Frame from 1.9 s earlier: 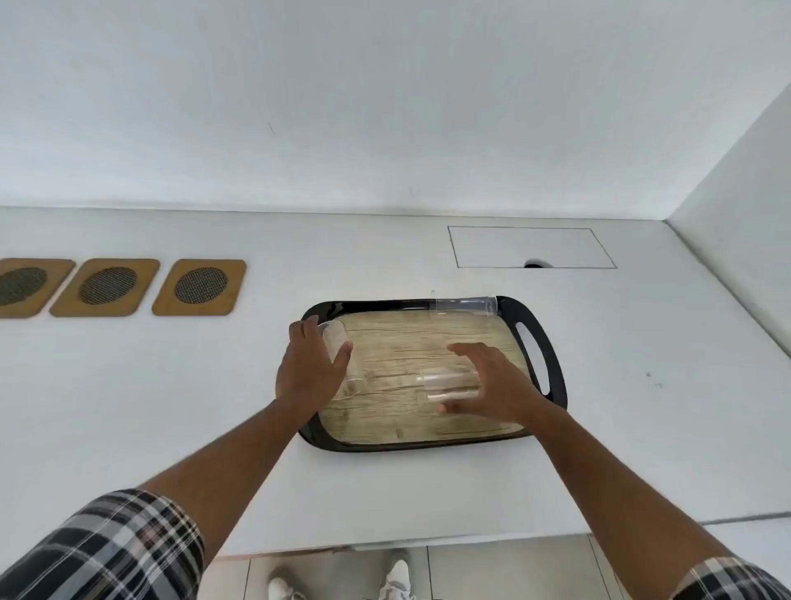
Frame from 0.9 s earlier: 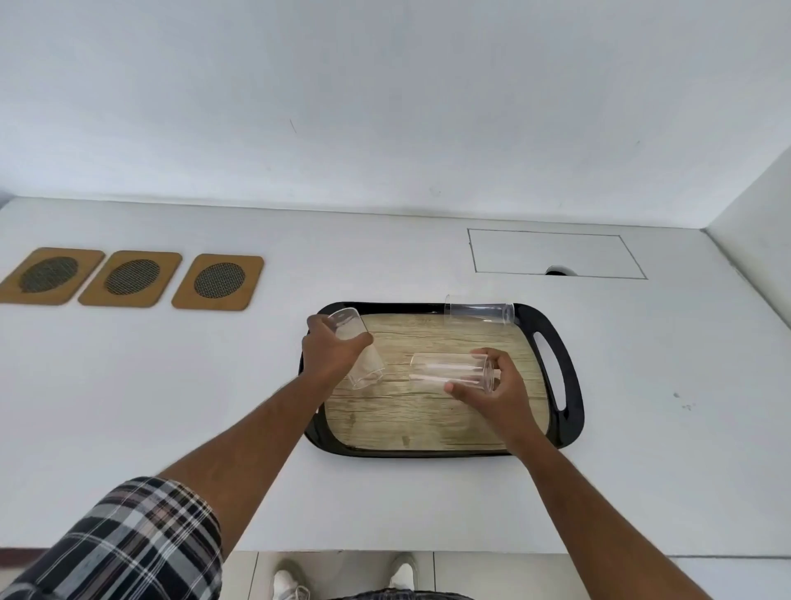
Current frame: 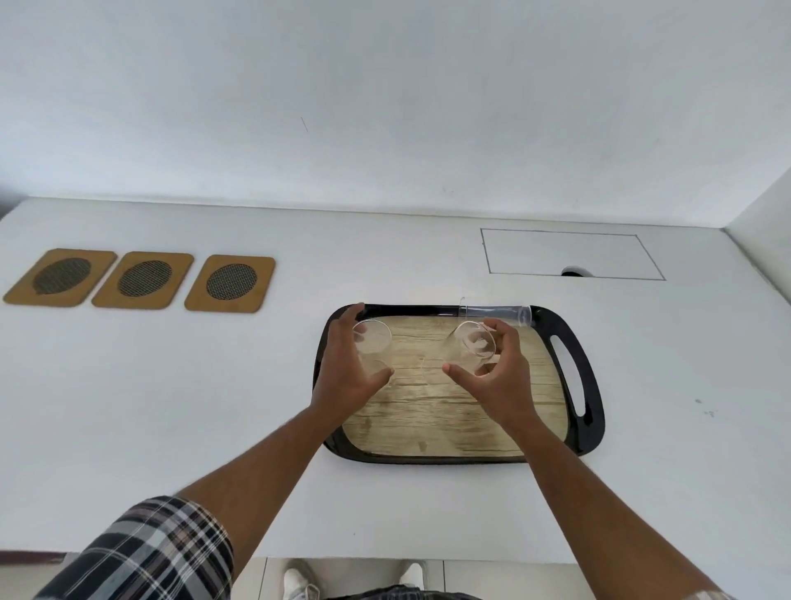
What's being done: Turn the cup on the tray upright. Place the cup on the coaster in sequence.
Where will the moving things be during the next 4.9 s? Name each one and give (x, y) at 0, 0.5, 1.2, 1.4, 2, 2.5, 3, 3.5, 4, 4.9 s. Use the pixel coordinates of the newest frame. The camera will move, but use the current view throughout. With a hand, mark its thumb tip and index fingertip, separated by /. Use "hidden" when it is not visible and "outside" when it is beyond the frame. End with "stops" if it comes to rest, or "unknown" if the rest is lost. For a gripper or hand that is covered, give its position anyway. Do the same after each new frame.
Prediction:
slim clear drinking glass: (468, 348) (446, 353) stops
slim clear drinking glass: (496, 314) (496, 314) (496, 314) (496, 314) (495, 333) (535, 352) (528, 353) stops
left hand: (395, 375)/(363, 310) (400, 389)/(361, 316) (304, 389)/(294, 367) (303, 402)/(298, 373) (303, 407)/(299, 375) (304, 408)/(299, 376) (304, 409)/(299, 377) (304, 408)/(299, 376) (295, 409)/(286, 372) (152, 417)/(152, 381)
right hand: (444, 366)/(485, 324) (429, 377)/(465, 323) (484, 337)/(505, 319) (499, 344)/(517, 301) (495, 363)/(514, 325) (515, 362)/(557, 321) (510, 362)/(554, 325) (507, 367)/(560, 324) (420, 362)/(457, 317) (335, 350)/(380, 325)

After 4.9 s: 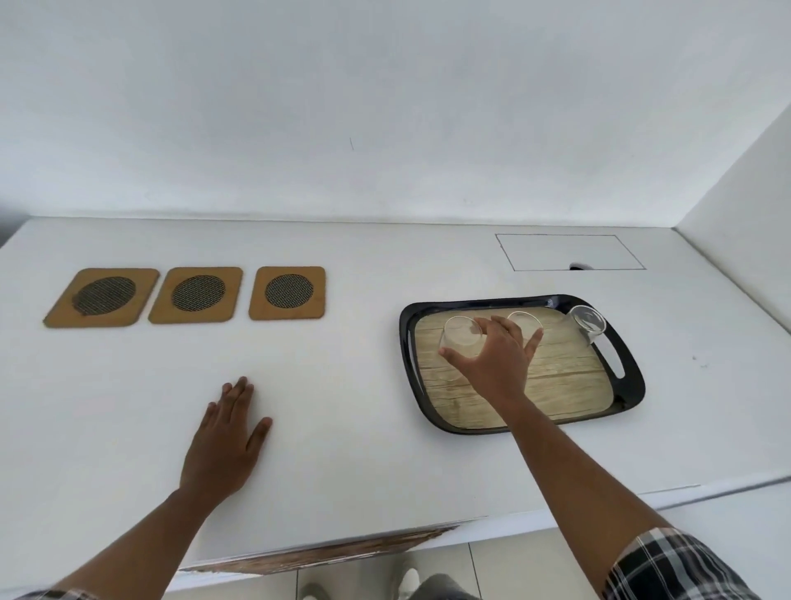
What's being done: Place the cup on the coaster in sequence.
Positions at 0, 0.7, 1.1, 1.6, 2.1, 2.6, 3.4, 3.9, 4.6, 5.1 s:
wide clear drinking glass: (459, 343) (408, 331) (302, 328) (190, 312) (117, 277) (104, 262) stops
left hand: (262, 422)/(246, 388) (252, 412)/(234, 376) (164, 385)/(147, 354) (74, 372)/(55, 342) (69, 373)/(51, 340) (69, 371)/(48, 338) (69, 372)/(50, 338) (69, 375)/(55, 347) (276, 391)/(264, 354) (343, 412)/(325, 373)
right hand: (439, 348)/(472, 325) (394, 344)/(420, 308) (271, 342)/(305, 308) (146, 321)/(187, 287) (72, 277)/(119, 247) (65, 260)/(105, 232) (67, 269)/(122, 230) (118, 316)/(162, 276) (358, 364)/(395, 338) (492, 378)/(531, 375)

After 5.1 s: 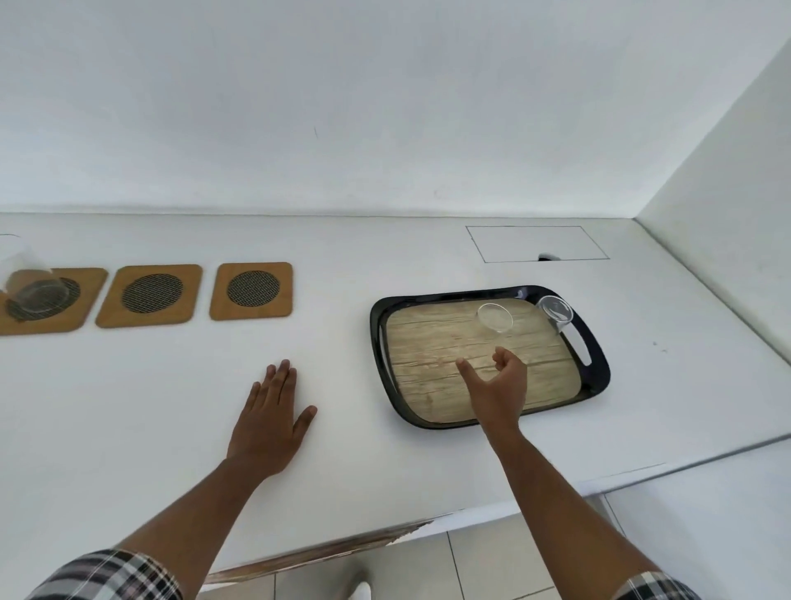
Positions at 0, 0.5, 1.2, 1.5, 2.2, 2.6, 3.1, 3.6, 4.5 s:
slim clear drinking glass: (491, 328) (491, 328) (404, 299) (310, 282) (158, 280) (138, 268) stops
left hand: (309, 407)/(288, 370) (309, 409)/(288, 368) (207, 404)/(184, 363) (134, 399)/(109, 360) (62, 391)/(49, 357) (65, 390)/(46, 353) (64, 389)/(45, 352) (63, 388)/(47, 351) (125, 396)/(120, 357)
right hand: (457, 358)/(495, 352) (468, 331)/(506, 322) (387, 303)/(423, 287) (290, 293)/(327, 269) (128, 285)/(172, 259) (108, 271)/(150, 247) (106, 272)/(149, 245) (102, 271)/(144, 244) (213, 323)/(261, 296)

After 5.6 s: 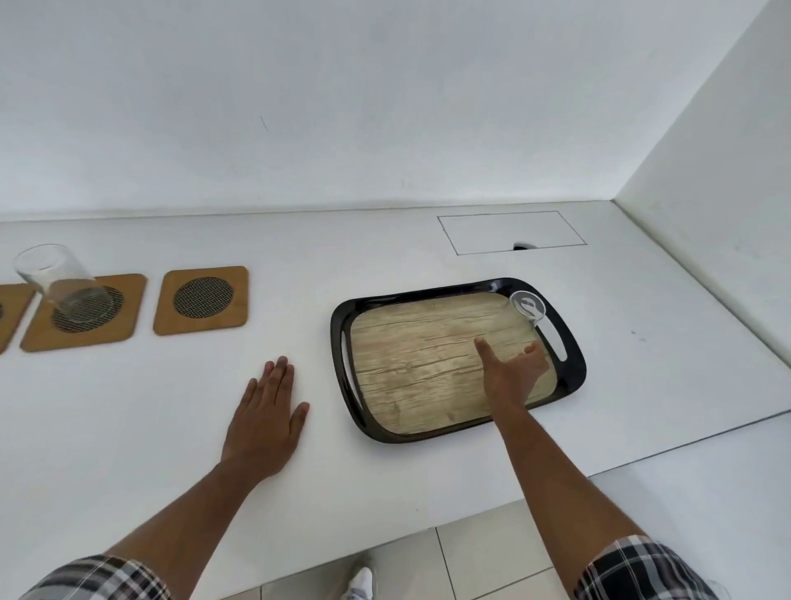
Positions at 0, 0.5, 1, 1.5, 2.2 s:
slim clear drinking glass: (523, 314) (520, 315) (471, 309) (323, 286) (200, 275)
left hand: (300, 404)/(286, 367) (301, 404)/(286, 364) (290, 407)/(275, 361) (157, 403)/(133, 361) (62, 407)/(50, 364)
right hand: (475, 337)/(528, 344) (492, 318)/(535, 316) (446, 314)/(487, 304) (293, 296)/(336, 277) (170, 283)/(209, 262)

